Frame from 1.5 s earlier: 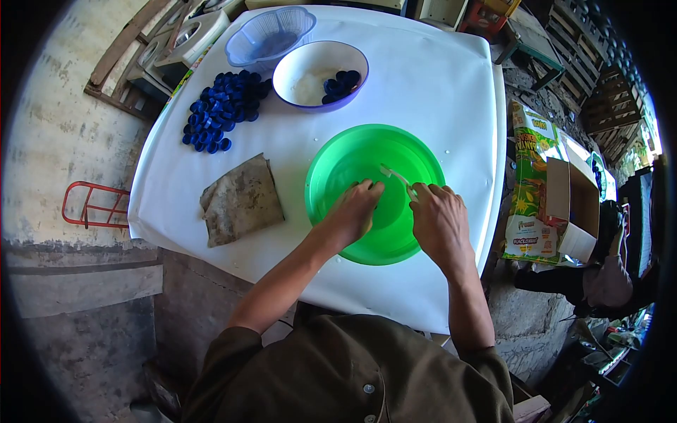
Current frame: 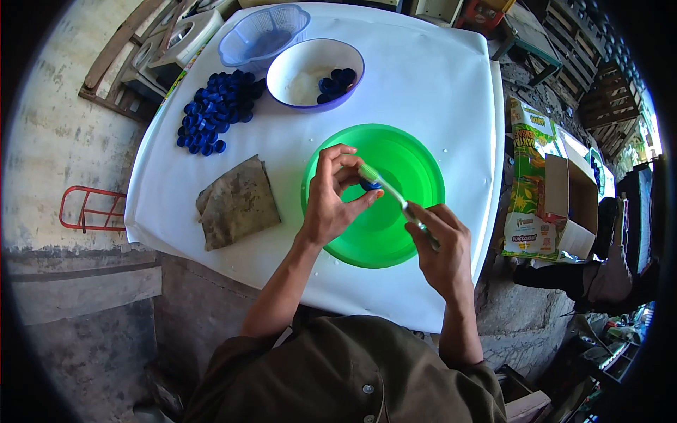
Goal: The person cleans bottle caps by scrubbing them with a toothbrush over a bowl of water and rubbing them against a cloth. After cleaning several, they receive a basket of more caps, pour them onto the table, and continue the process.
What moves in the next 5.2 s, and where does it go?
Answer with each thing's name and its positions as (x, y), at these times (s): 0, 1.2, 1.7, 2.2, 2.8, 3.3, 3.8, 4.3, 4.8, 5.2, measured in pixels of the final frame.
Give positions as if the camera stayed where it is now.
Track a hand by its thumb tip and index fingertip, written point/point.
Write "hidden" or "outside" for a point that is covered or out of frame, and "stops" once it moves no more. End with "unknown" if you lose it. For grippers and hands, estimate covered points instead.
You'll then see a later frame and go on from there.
white and green toothbrush: (401, 202) (421, 194) (418, 199) (427, 188) (421, 195) (424, 198) (424, 197) (419, 198) stops
blue bottle cap: (370, 184) (375, 187) (368, 192) (371, 198) (335, 182) (228, 208) (210, 207) (204, 189) (200, 194) (200, 219)
left hand: (375, 193)/(353, 150) (377, 193)/(376, 181) (373, 196)/(367, 181) (374, 209)/(374, 184) (343, 194)/(332, 170) (234, 216)/(224, 205) (219, 210)/(207, 200) (209, 196)/(198, 184) (205, 198)/(193, 184) (203, 224)/(189, 214)
right hand: (413, 228)/(411, 204) (429, 222)/(432, 202) (430, 224)/(432, 206) (429, 214)/(435, 196) (426, 219)/(429, 202) (430, 225)/(434, 208) (431, 225)/(435, 207) (426, 226)/(429, 209) stops

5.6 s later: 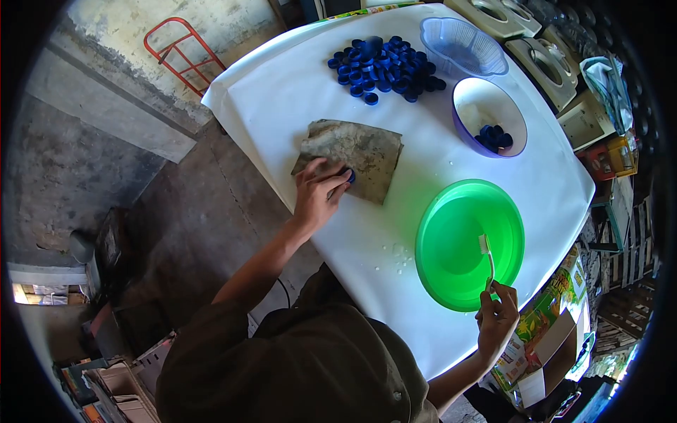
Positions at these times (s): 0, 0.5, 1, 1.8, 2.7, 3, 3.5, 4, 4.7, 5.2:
blue bottle cap: (349, 177) (351, 163) (345, 176) hidden hidden (376, 177) (372, 162) (370, 145) (359, 140) (360, 180)
left hand: (348, 185)/(350, 172) (348, 174)/(351, 153) (339, 182)/(349, 162) (369, 109)/(357, 88) (369, 202)/(380, 186) (371, 189)/(375, 168) (374, 166)/(376, 154) (371, 146)/(371, 135) (359, 146)/(366, 130) (362, 187)/(364, 172)

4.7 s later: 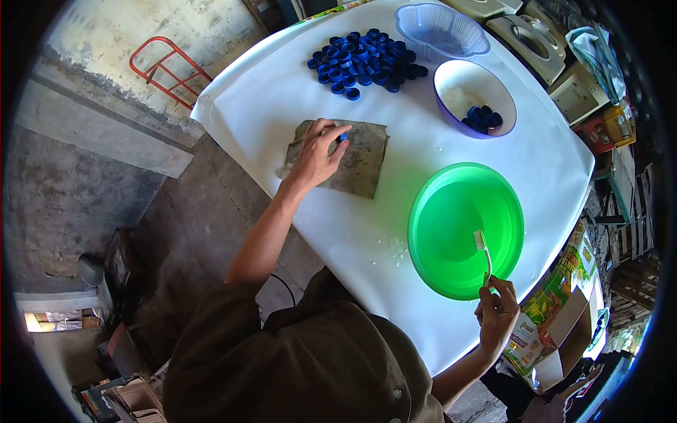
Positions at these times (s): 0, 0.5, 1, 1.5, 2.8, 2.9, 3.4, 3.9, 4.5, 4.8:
white and green toothbrush: (490, 265) (490, 265) (492, 269) (490, 267) (488, 272) (489, 271) (488, 270) (502, 274) (500, 275) (503, 265)
blue bottle cap: (343, 136) (348, 176) (341, 170) (327, 159) hidden hidden hidden hidden hidden hidden
blue bottle cap: (352, 93) (352, 93) (352, 93) (352, 93) (352, 93) (352, 93) (352, 94) (462, 188) (456, 231) (481, 211)
left hand: (344, 143)/(348, 125) (351, 183)/(352, 167) (344, 177)/(346, 162) (334, 165)/(332, 149) (481, 106)/(482, 88) (422, 85)/(423, 72) (360, 99)/(347, 86) (457, 202)/(471, 182) (446, 232)/(459, 224) (474, 218)/(484, 203)
right hand: (481, 290)/(487, 278) (482, 288)/(487, 276) (483, 293)/(488, 282) (482, 289)/(487, 278) (480, 293)/(484, 284) (480, 293)/(484, 283) (480, 292)/(485, 282) (493, 294)/(497, 286) (490, 296)/(497, 286) (497, 288)/(505, 273)

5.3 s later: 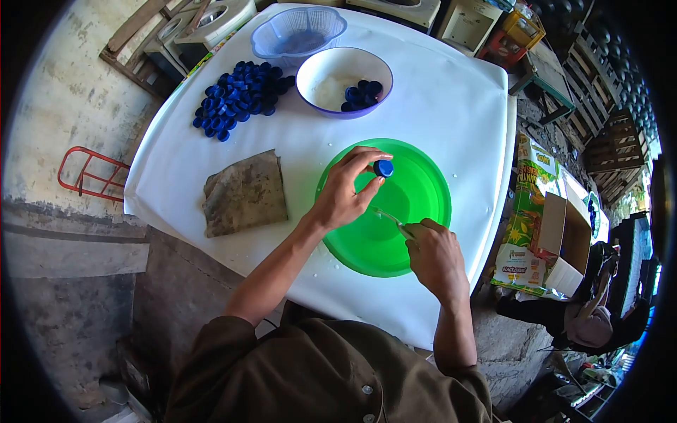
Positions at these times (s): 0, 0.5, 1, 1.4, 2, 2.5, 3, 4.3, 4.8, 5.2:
white and green toothbrush: (404, 228) (422, 202) (415, 207) (409, 211) (414, 215) (411, 220) (404, 221) (405, 223) (406, 221) (402, 226)
blue bottle cap: (384, 168) (374, 161) (381, 177) (382, 179) (384, 184) (381, 187) (382, 185) (381, 186) (379, 189) (378, 190)
left hand: (377, 179)/(387, 157) (373, 171)/(376, 151) (368, 173)/(378, 170) (374, 181)/(386, 166) (374, 190)/(382, 168) (371, 187)/(383, 174) (374, 193)/(380, 169) (373, 194)/(380, 172) (372, 198)/(378, 173) (367, 195)/(375, 173)
right hand: (414, 243)/(410, 228) (418, 230)/(424, 216) (414, 231)/(420, 214) (413, 234)/(415, 214) (413, 240)/(415, 225) (414, 241)/(416, 223) (403, 250)/(405, 236) (407, 250)/(408, 237) (407, 248)/(411, 232) (406, 251)/(408, 237)

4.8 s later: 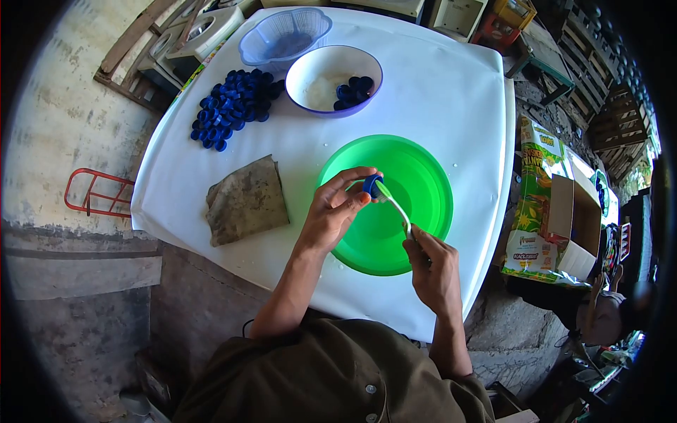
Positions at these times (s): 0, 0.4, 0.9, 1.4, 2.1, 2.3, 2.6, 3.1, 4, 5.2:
left hand: (366, 196)/(371, 170) (362, 193)/(368, 170) (361, 193)/(368, 171) (363, 197)/(368, 171) (367, 205)/(369, 174) (366, 204)/(373, 176) (364, 203)/(368, 175) (368, 208)/(370, 178) (362, 197)/(365, 177) (349, 183)/(363, 161)
right hand: (407, 243)/(410, 227) (406, 247)/(408, 233) (407, 243)/(410, 228) (407, 243)/(411, 230) (402, 250)/(405, 234) (412, 243)/(416, 229) (409, 247)/(413, 233) (404, 253)/(398, 242) (409, 245)/(413, 226) (397, 239)/(402, 219)

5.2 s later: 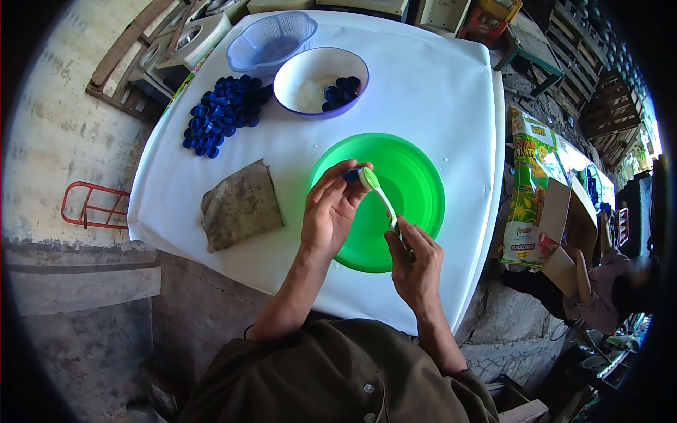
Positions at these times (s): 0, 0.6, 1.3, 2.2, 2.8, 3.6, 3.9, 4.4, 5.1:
white and green toothbrush: (389, 209) (383, 208) (388, 209) (390, 210) (390, 218) (389, 222) (392, 226) (400, 235) (358, 221)
blue bottle cap: (352, 177) (354, 179) (360, 184) (355, 183) (354, 184) (355, 190) (357, 197) (331, 207) hidden
left hand: (338, 182)/(352, 160) (347, 183)/(361, 161) (343, 187)/(363, 163) (336, 183)/(366, 159) (337, 186)/(350, 164) (349, 188)/(360, 157) (348, 196)/(362, 161) (321, 193)/(335, 195) (355, 191)/(363, 215)
right hand: (389, 235)/(393, 215) (380, 232)/(386, 210) (385, 235)/(389, 214) (383, 238)/(383, 222) (384, 243)/(389, 228) (388, 245)/(391, 230) (387, 249)/(391, 237) (406, 261)/(408, 243) (418, 175)/(416, 169)

